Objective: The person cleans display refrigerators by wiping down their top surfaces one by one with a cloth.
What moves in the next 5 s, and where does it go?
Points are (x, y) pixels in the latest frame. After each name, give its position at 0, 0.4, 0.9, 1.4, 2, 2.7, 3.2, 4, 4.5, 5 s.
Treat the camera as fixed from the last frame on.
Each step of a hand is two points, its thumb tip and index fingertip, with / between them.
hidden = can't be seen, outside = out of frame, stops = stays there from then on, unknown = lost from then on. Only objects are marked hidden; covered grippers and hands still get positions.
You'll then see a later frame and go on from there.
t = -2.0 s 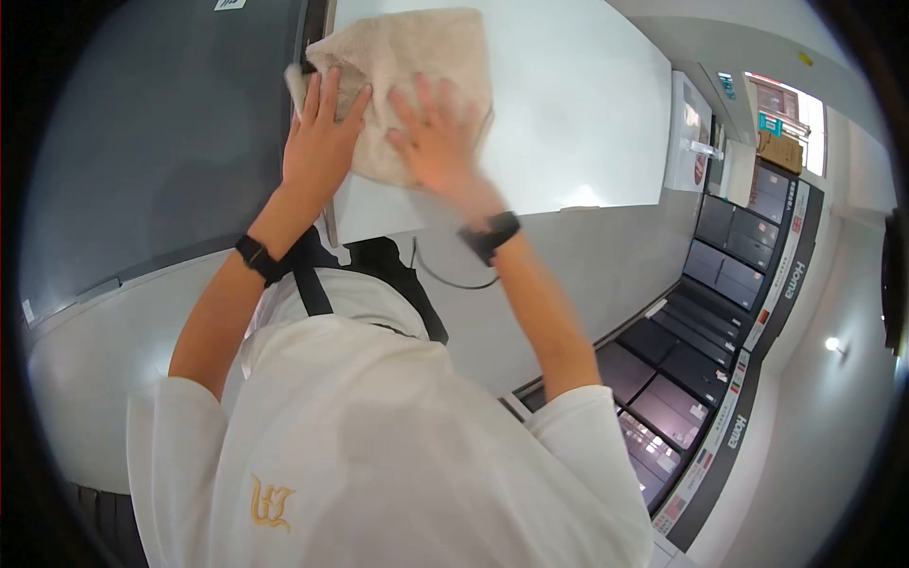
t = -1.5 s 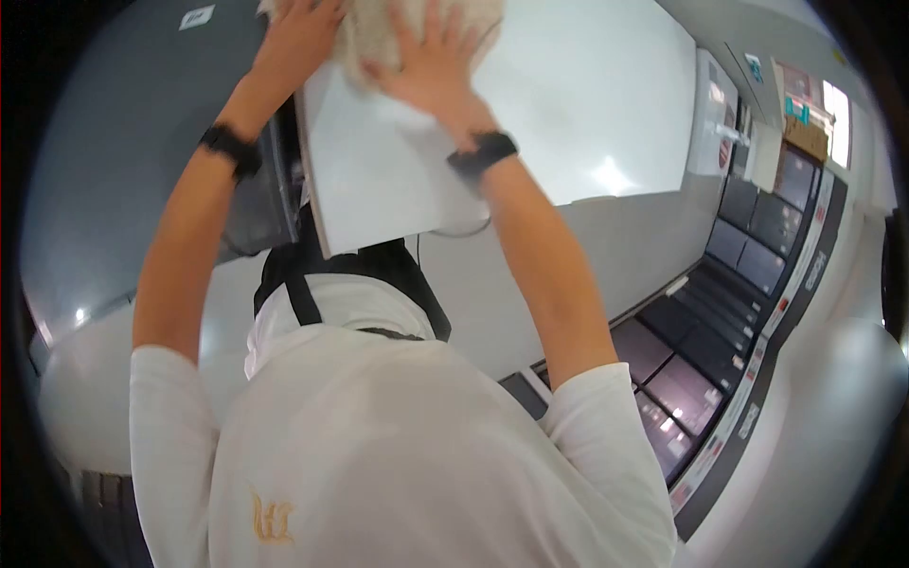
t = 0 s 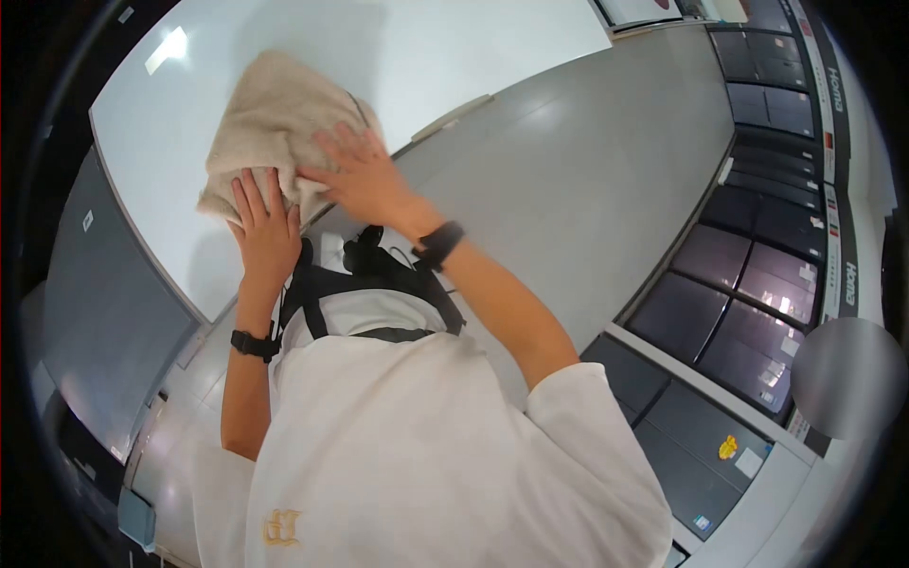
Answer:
beige cloth: (284, 131) (352, 79) (406, 33) outside outside outside outside (433, 48) (424, 57) (427, 50)
left hand: (291, 202)/(270, 162) (360, 134)/(341, 96) (400, 70)/(389, 36) outside outside outside outside (512, 331)/(491, 312) (462, 322)/(453, 315) (389, 149)/(381, 133)
right hand: (321, 198)/(303, 173) (375, 128)/(364, 102) (436, 54)/(428, 31) outside outside (545, 6)/outside outside (443, 83)/(424, 73) stops

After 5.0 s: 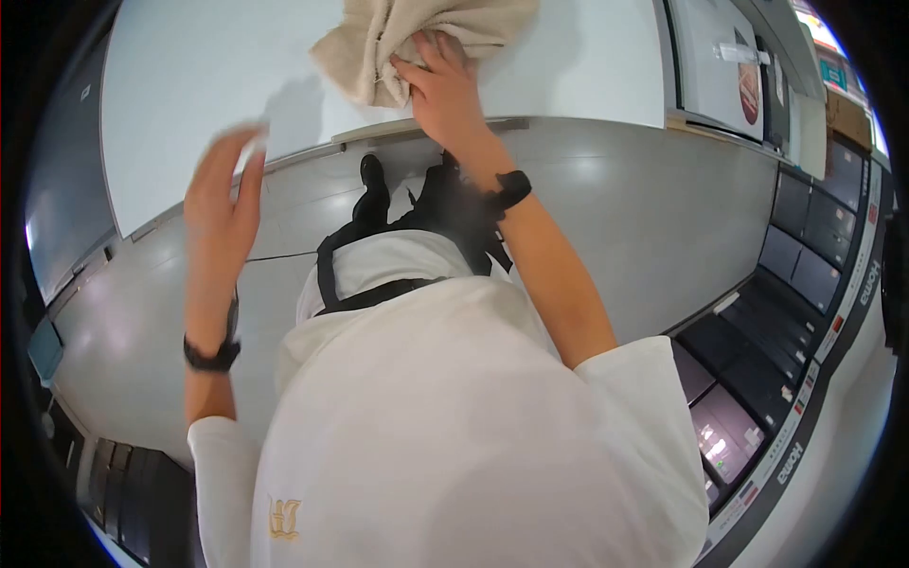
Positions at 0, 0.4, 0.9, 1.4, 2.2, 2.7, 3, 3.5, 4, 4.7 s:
beige cloth: (412, 38) (423, 54) (320, 74) (308, 87) (332, 67) (449, 58) (516, 50) (574, 46) (614, 79) (760, 167)
left hand: (256, 155)/(263, 131) (395, 71)/(396, 30) (262, 106)/(250, 75) (297, 83)/(259, 55) (311, 53)/(285, 19) (442, 92)/(442, 45) (510, 16)/outside (566, 43)/(579, 18) (600, 102)/(616, 86) (737, 162)/(752, 163)
right hand: (412, 86)/(389, 66) (457, 106)/(434, 87) (352, 109)/(339, 90) (318, 66)/(319, 24) (349, 34)/outside (478, 81)/(484, 43) (546, 12)/outside (607, 40)/(621, 16) (631, 101)/(647, 85) (763, 187)/(773, 182)

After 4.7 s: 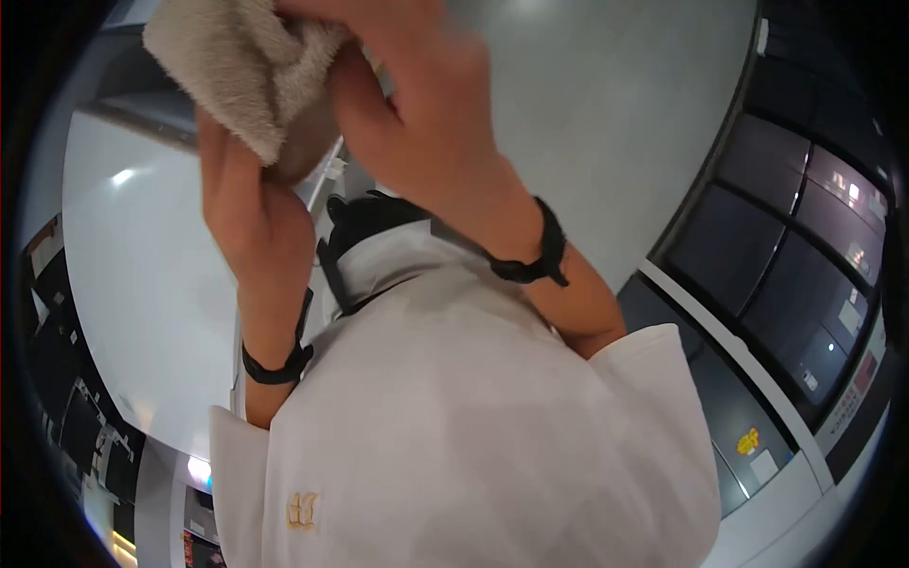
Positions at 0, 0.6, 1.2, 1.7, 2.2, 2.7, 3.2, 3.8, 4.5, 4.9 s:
beige cloth: (253, 71) outside outside outside outside outside outside outside outside outside

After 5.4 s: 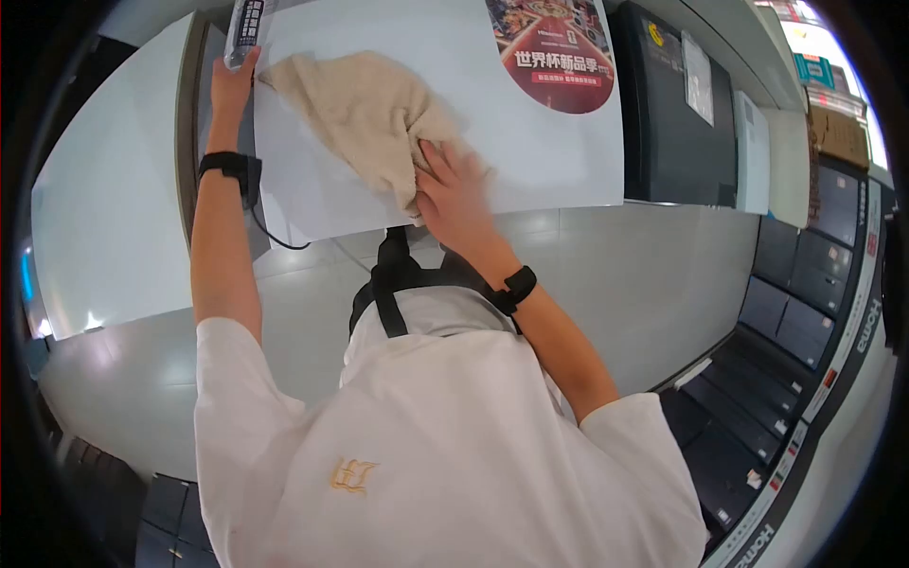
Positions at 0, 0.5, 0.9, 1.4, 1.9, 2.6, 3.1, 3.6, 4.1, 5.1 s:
beige cloth: (373, 123) (374, 117) (378, 120) (379, 127) (370, 151) (433, 145) (511, 164) (586, 183) (673, 183) (700, 177)
clear plastic water bottle: (246, 28) hidden hidden hidden hidden hidden outside stops
left hand: (259, 48)/(229, 56) outside outside (342, 120)/(340, 79) (359, 203)/(352, 169) (408, 165)/(414, 123) (474, 178)/(494, 141) (573, 208)/(588, 191) (653, 203)/(668, 183) (695, 196)/(709, 175)

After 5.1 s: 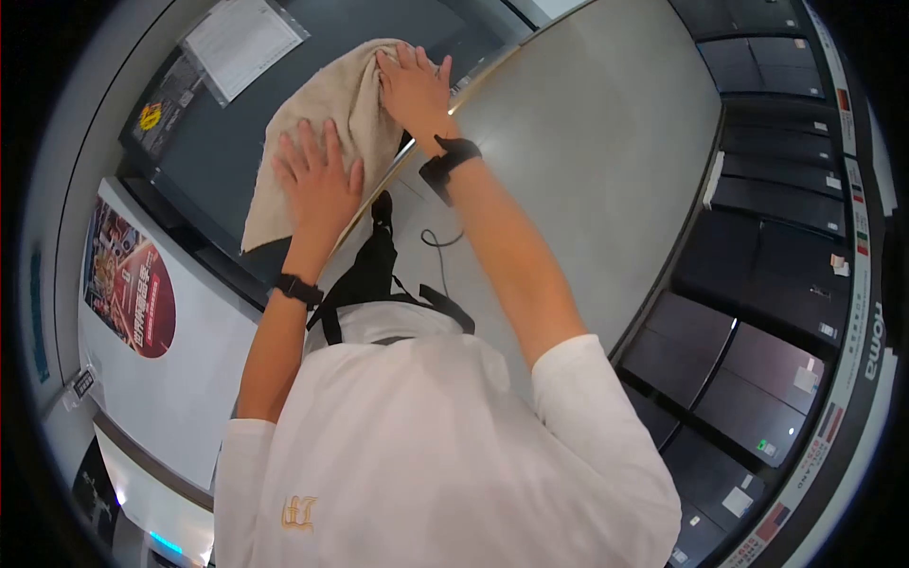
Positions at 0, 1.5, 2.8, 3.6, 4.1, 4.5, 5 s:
beige cloth: (341, 128) outside (415, 20) (259, 197) (261, 185) (274, 186) (376, 83)
left hand: (353, 164)/(331, 122) (397, 10)/outside (431, 32)/(414, 11) (242, 233)/(223, 243) (223, 220)/(217, 230) (237, 234)/(222, 237) (384, 98)/(363, 74)
right hand: (383, 78)/(382, 54) outside (440, 7)/(434, 2) (265, 186)/(233, 166) (273, 185)/(240, 167) (286, 177)/(254, 157) (405, 71)/(389, 40)

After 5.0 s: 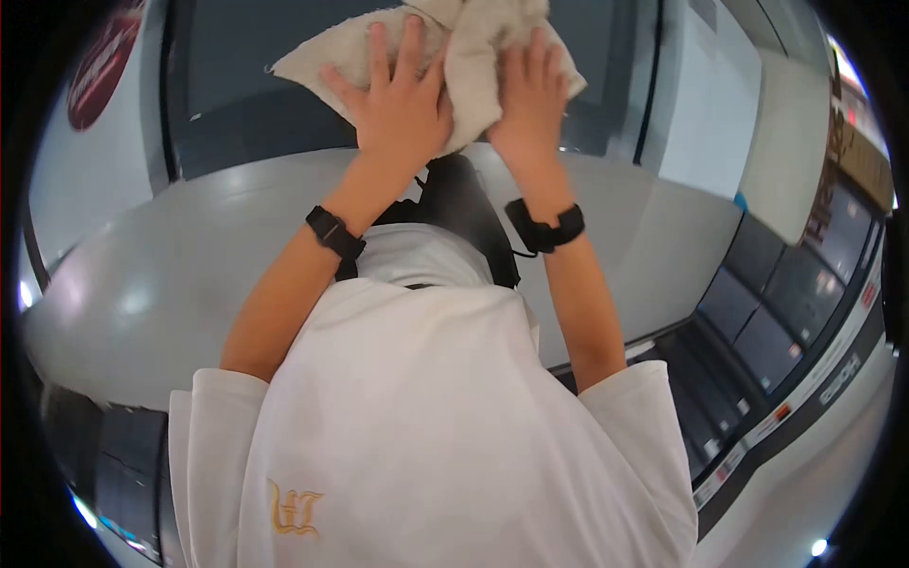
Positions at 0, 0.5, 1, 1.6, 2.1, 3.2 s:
beige cloth: (447, 68) (558, 98) (614, 128) (599, 67) (642, 135) (736, 227)
left hand: (435, 92)/(447, 48) (551, 125)/(567, 84) (605, 119)/(618, 78) (549, 61)/(584, 29) (625, 140)/(634, 121) (746, 219)/(752, 221)
right hand: (488, 87)/(514, 43) (571, 121)/(594, 93) (640, 141)/(664, 127) (592, 111)/(619, 105) (619, 159)/(638, 144) (724, 241)/(722, 232)

